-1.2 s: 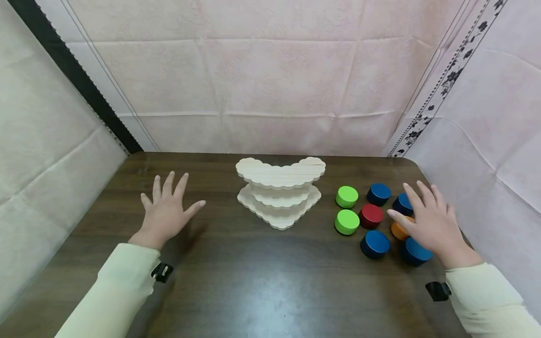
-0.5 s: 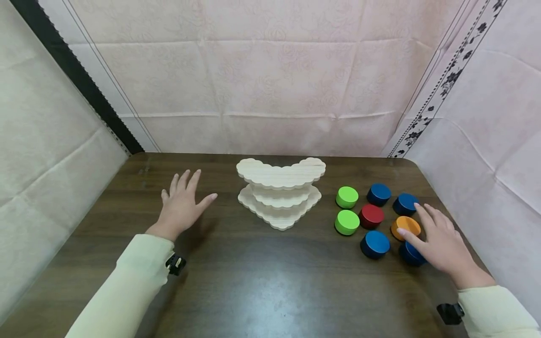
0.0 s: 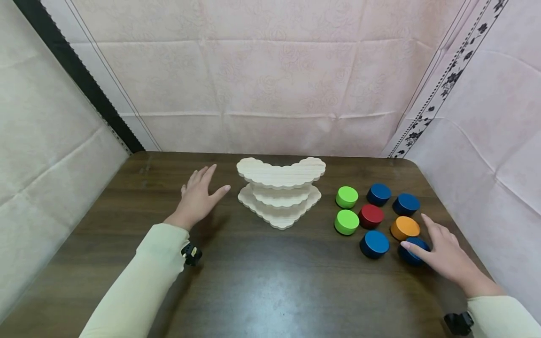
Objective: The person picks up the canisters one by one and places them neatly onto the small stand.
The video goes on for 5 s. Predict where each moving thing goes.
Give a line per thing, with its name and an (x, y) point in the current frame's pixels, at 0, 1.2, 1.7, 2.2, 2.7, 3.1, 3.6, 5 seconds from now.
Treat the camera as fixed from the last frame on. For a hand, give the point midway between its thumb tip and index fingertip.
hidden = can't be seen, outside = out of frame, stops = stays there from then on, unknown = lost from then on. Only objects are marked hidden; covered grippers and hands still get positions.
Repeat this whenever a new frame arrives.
blue round canister: (413, 252) (413, 252) (415, 250) (416, 251) (423, 245) (418, 234) (393, 218) (324, 170)
left hand: (220, 175) (235, 163) (238, 164) stops
right hand: (413, 227) (411, 245) (411, 248) (411, 250) (417, 243) (411, 232) (386, 217) (317, 171)

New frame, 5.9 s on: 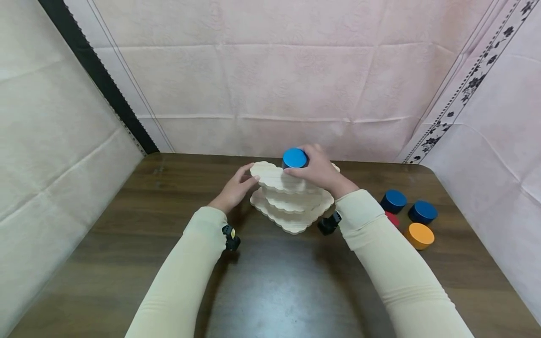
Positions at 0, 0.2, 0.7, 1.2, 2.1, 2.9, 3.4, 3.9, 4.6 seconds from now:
blue round canister: (295, 160) (286, 159) (274, 162) (267, 163) stops
right hand: (288, 162) (280, 161) (268, 164) (261, 164) (260, 164) (281, 178) (299, 192) (327, 200) (366, 204)

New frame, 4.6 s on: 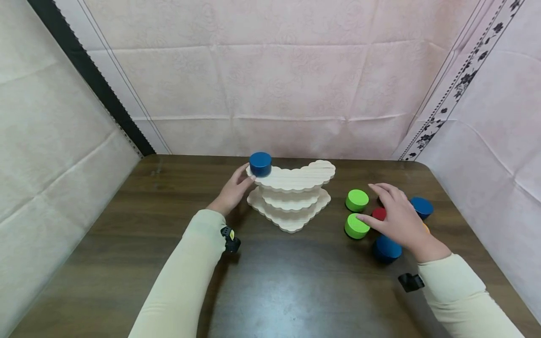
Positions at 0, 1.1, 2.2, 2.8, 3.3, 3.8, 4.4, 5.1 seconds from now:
orange round canister: (427, 228) (427, 228) (427, 228) (417, 232) (416, 230) (416, 225) (409, 211) (378, 194)
right hand: (362, 201) (399, 217) (407, 226) (408, 228) (408, 228) (406, 222) (396, 208) (367, 191)

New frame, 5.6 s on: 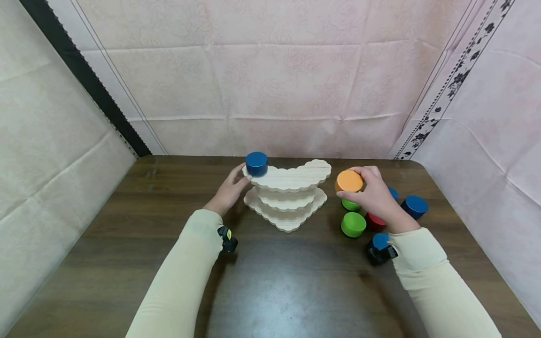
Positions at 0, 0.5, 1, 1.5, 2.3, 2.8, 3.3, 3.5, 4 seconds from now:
orange round canister: (349, 183) (329, 175) (308, 172) (295, 171) (279, 172) (275, 172) stops
right hand: (341, 182) (320, 176) (300, 174) (287, 173) (271, 174) (267, 174) (268, 173) (269, 171) (276, 173)

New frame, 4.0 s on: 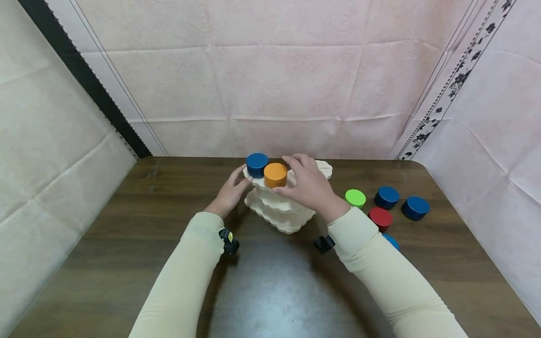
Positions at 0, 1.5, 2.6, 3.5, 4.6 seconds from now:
right hand: (277, 174) (339, 210) (372, 227) (375, 241) (378, 245)

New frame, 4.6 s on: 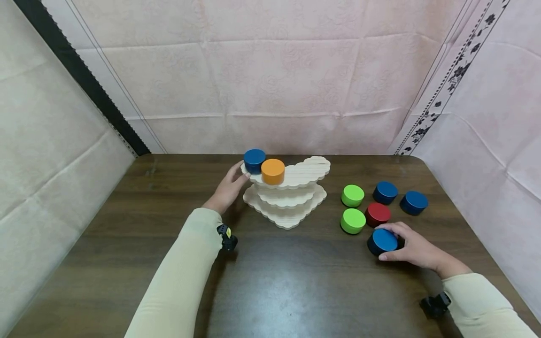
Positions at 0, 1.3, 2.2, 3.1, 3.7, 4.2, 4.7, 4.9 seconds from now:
blue round canister: (383, 242) (369, 211) (338, 184) (312, 172) (302, 172) (299, 170) stops
right hand: (376, 240) (361, 209) (330, 185) (305, 173) (295, 173) (292, 171) stops

